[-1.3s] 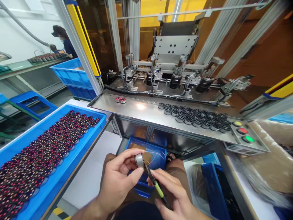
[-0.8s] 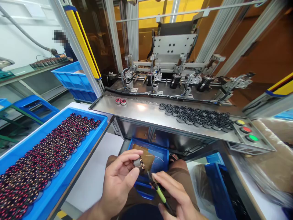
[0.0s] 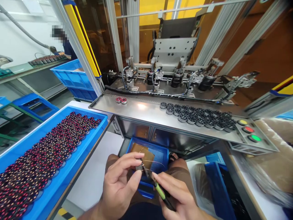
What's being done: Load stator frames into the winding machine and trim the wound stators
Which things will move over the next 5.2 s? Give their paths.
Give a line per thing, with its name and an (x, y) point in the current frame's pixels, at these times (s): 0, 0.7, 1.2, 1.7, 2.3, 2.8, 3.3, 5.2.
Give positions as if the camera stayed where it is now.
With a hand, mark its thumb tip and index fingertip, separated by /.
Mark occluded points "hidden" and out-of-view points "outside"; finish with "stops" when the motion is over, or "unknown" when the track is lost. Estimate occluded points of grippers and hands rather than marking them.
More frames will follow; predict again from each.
wound stator with copper coils: (140, 166) (143, 170) (142, 170) (142, 168) (141, 169) (141, 169) (125, 166) hidden
green-handled cutting pliers: (159, 190) (157, 189) (166, 181) (170, 199) (165, 195) (165, 192) (155, 116) (145, 108)
left hand: (137, 172)/(140, 166) (138, 178)/(142, 170) (136, 177)/(136, 165) (136, 173)/(143, 168) (134, 175)/(138, 168) (133, 173)/(138, 166) (125, 174)/(110, 150) (93, 122)/(89, 118)
right hand: (164, 195)/(152, 174) (162, 198)/(152, 172) (171, 194)/(160, 168) outside/(165, 185) outside/(158, 181) (165, 206)/(152, 180) (155, 124)/(151, 111) unknown

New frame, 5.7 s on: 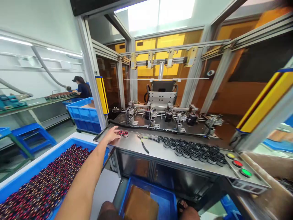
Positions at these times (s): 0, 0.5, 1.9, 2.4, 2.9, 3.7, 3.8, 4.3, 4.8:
wound stator with red coils: (118, 133) (121, 146) (150, 202) (146, 201) (149, 205) (153, 211) (153, 210) (156, 214) (160, 218)
left hand: (122, 130)/(121, 128) (124, 149)/(117, 137) (146, 213)/(142, 185) (146, 210)/(138, 183) (146, 217)/(144, 191) outside/(142, 190) outside/(143, 190) outside/(147, 190) outside/(157, 197)

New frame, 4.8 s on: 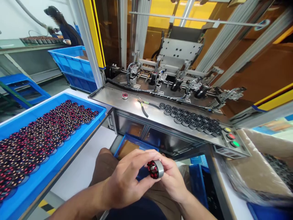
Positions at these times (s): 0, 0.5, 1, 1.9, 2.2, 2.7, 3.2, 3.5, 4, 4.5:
wound stator with red coils: (155, 169) (145, 166) (147, 164) (148, 163) (148, 162) (145, 159) (144, 159) (145, 158) (147, 158) (148, 160)
left hand: (155, 175)/(158, 155) (145, 175)/(140, 149) (145, 171)/(142, 148) (146, 172)/(143, 147) (146, 170)/(144, 147) (145, 167)/(141, 145) (145, 167)/(140, 145) (145, 166)/(140, 145) (144, 166)/(143, 145) (143, 168)/(146, 149)
right hand: (154, 170)/(150, 173) (157, 167)/(154, 168) (161, 166)/(158, 166) (158, 156)/(157, 162) (162, 154)/(161, 161) (161, 163)/(162, 163) (153, 175)/(156, 183) (151, 172)/(153, 177) (171, 157)/(166, 152) (155, 155)/(155, 158)

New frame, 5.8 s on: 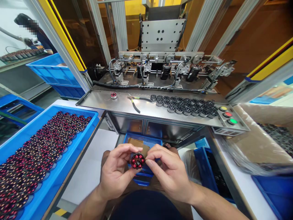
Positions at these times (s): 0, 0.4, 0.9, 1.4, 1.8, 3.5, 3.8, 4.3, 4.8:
wound stator with red coils: (114, 95) (114, 95) (114, 95) (114, 95) (114, 95) (112, 95) (126, 133) (135, 160) (137, 155)
left hand: (139, 167)/(130, 149) (138, 168)/(130, 148) (138, 168)/(130, 149) (143, 172)/(134, 154) (141, 173)/(134, 154) (116, 91)/(116, 88) (126, 137)/(117, 119) (139, 169)/(125, 144) (139, 160)/(128, 142)
right hand: (148, 162)/(148, 166) (147, 161)/(147, 167) (146, 155)/(147, 162) (138, 162)/(140, 166) (135, 164)/(137, 167) unknown

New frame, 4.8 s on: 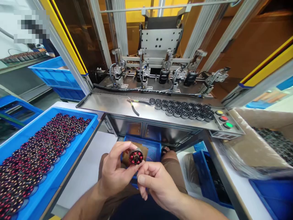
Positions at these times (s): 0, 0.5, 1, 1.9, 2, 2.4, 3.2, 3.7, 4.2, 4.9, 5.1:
wound stator with red coils: (136, 158) (139, 158) (137, 162) (141, 159) (139, 159) (140, 164) (138, 164) (126, 150) (128, 146) (133, 148) (135, 149)
left hand: (137, 163)/(128, 144) (139, 168)/(134, 143) (139, 173)/(130, 146) (144, 178)/(142, 151) (145, 176)/(140, 152) (145, 171)/(141, 156) (142, 172)/(139, 157) (122, 153)/(128, 145) (123, 142)/(133, 144) (126, 143)/(135, 146) (129, 144)/(138, 147)
right hand: (137, 183)/(139, 184) (149, 159)/(151, 167) (149, 176)/(155, 181) (150, 164)/(153, 169) (149, 164)/(152, 170) (148, 160)/(151, 166) (150, 157)/(152, 166) (158, 166)/(155, 157) (154, 160)/(152, 159) (138, 163)/(144, 144) (135, 159)/(138, 143)

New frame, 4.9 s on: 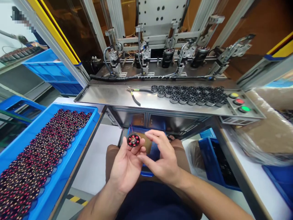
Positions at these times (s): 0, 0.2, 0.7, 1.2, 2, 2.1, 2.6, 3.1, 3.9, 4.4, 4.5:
wound stator with red coils: (134, 141) (135, 142) (138, 144) (139, 145) (135, 152) (134, 152) (137, 155) (136, 155) (136, 157) (132, 155) (133, 157)
left hand: (126, 135)/(137, 138) (129, 137)/(140, 139) (132, 140)/(142, 141) (134, 140)/(144, 142) (139, 159)/(133, 145) (139, 158)/(133, 144) (139, 161)/(136, 149) (140, 163)/(134, 148) (140, 166)/(134, 148) (138, 163)/(134, 147) (139, 164)/(135, 148)
right hand: (140, 155)/(145, 136) (137, 151)/(139, 135) (139, 149)/(140, 138) (140, 150)/(141, 139) (143, 153)/(146, 158) (143, 153)/(146, 157) (142, 155)/(145, 159) (144, 159)/(148, 165) (148, 157)/(153, 164) (149, 158)/(153, 167) (150, 159)/(153, 168)

